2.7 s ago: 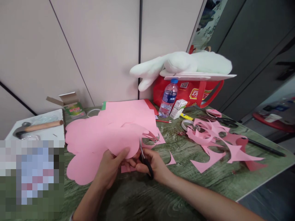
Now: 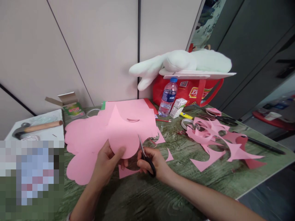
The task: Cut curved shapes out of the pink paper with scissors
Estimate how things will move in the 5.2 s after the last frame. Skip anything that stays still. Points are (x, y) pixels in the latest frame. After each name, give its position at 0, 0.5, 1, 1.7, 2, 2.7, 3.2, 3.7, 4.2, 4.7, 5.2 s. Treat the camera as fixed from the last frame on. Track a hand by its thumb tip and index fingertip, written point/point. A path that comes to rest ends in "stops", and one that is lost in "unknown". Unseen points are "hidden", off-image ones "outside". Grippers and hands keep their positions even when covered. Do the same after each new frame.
left hand: (126, 147)/(123, 146) (134, 150)/(132, 165) (136, 153)/(131, 169) (135, 153)/(131, 168) (134, 154)/(131, 167) (132, 151)/(130, 163) (132, 151)/(130, 162) (132, 150)/(130, 161) (131, 148)/(133, 162) (128, 149)/(134, 152) (126, 150)/(125, 155)
right hand: (135, 162)/(140, 162) (134, 167)/(139, 166) (133, 170)/(141, 161) (134, 168)/(141, 162) (134, 167)/(139, 162) (135, 162)/(138, 160) (134, 162)/(139, 160) (134, 163)/(139, 162) (135, 164)/(139, 164) (135, 167)/(137, 166) (133, 168)/(136, 165)

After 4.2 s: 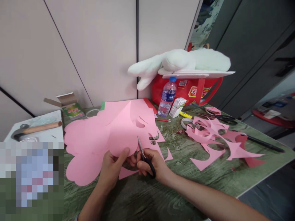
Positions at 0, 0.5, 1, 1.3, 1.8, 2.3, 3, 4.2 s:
pink paper circle: (123, 139) (121, 139) (121, 141) (122, 144) (124, 145) (124, 144) (123, 143) (122, 142)
left hand: (131, 148)/(133, 162) (128, 150)/(134, 152) (125, 150)/(125, 155) (127, 152)/(128, 153) (128, 153)/(131, 153) (128, 152)/(129, 152) (127, 151)/(127, 153) (124, 150)/(123, 157)

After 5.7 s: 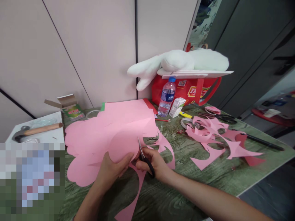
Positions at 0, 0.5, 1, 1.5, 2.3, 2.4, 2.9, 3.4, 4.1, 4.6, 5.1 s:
left hand: (133, 152)/(123, 171) (130, 152)/(123, 168) (129, 151)/(123, 169) (131, 151)/(129, 167) (132, 154)/(129, 168) (132, 154)/(129, 169) (131, 154)/(128, 169) (130, 153)/(126, 169) (129, 151)/(124, 167) (131, 150)/(128, 168) (133, 153)/(129, 173)

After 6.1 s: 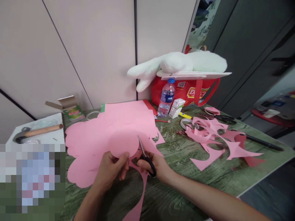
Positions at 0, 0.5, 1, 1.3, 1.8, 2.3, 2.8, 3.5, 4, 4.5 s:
black-handled scissors: (145, 157) (144, 159) (144, 162) (143, 162) (145, 160) (145, 159) (145, 159) (145, 158) (144, 160) (144, 161)
pink paper circle: (124, 144) (121, 145) (118, 147) (119, 147) (124, 149) (123, 148) (123, 147) (122, 145) (124, 150) (124, 150)
long curly pink paper offcut: (150, 145) (148, 148) (141, 148) (130, 168) stops
left hand: (130, 152)/(127, 170) (132, 151)/(132, 167) (128, 153)/(128, 152) (128, 154)/(127, 153) (132, 155)/(133, 152) (130, 155)/(133, 150) (130, 155)/(132, 151) (129, 153)/(131, 158) (130, 153)/(129, 147) (131, 154)/(129, 150)
right hand: (136, 163)/(138, 162) (135, 166)/(136, 165) (134, 174)/(134, 162) (133, 173)/(136, 163) (135, 173)/(139, 163) (135, 172)/(139, 163) (134, 170)/(141, 164) (133, 167)/(139, 165) (134, 175)/(140, 163) (133, 178)/(140, 163)

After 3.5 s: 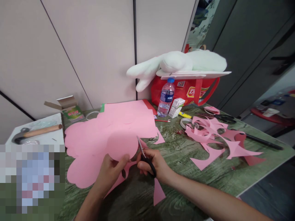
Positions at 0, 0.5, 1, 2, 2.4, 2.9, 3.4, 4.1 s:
black-handled scissors: (145, 158) (144, 160) (144, 161) (145, 160) (144, 160) (145, 159) (153, 149) (137, 169)
pink paper circle: (122, 145) (124, 151) (124, 150) (123, 150) (122, 148) (122, 146) (112, 138) (111, 142)
long curly pink paper offcut: (130, 166) (130, 166) (130, 166) (130, 166) (130, 166) (130, 166) (130, 166) (122, 168)
left hand: (128, 153)/(131, 158) (130, 153)/(129, 147) (130, 154)/(129, 150) (130, 153)/(129, 146) (128, 154)/(130, 151) (127, 153)/(129, 157) (118, 143)/(121, 150) (103, 142)/(105, 146)
right hand: (133, 167)/(139, 165) (134, 175)/(140, 163) (133, 178)/(139, 164) (133, 172)/(139, 164) (133, 169)/(139, 165) (133, 167)/(139, 165) (140, 149)/(145, 148) (136, 176)/(131, 166)

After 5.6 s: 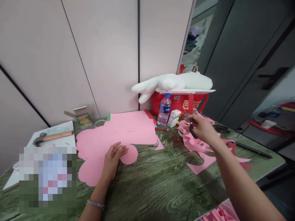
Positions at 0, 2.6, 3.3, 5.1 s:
black-handled scissors: (191, 125) (164, 136) (162, 132) (146, 111)
right hand: (184, 128)/(185, 122) (162, 128)/(161, 130) (158, 126)/(157, 126) (144, 109)/(144, 106)

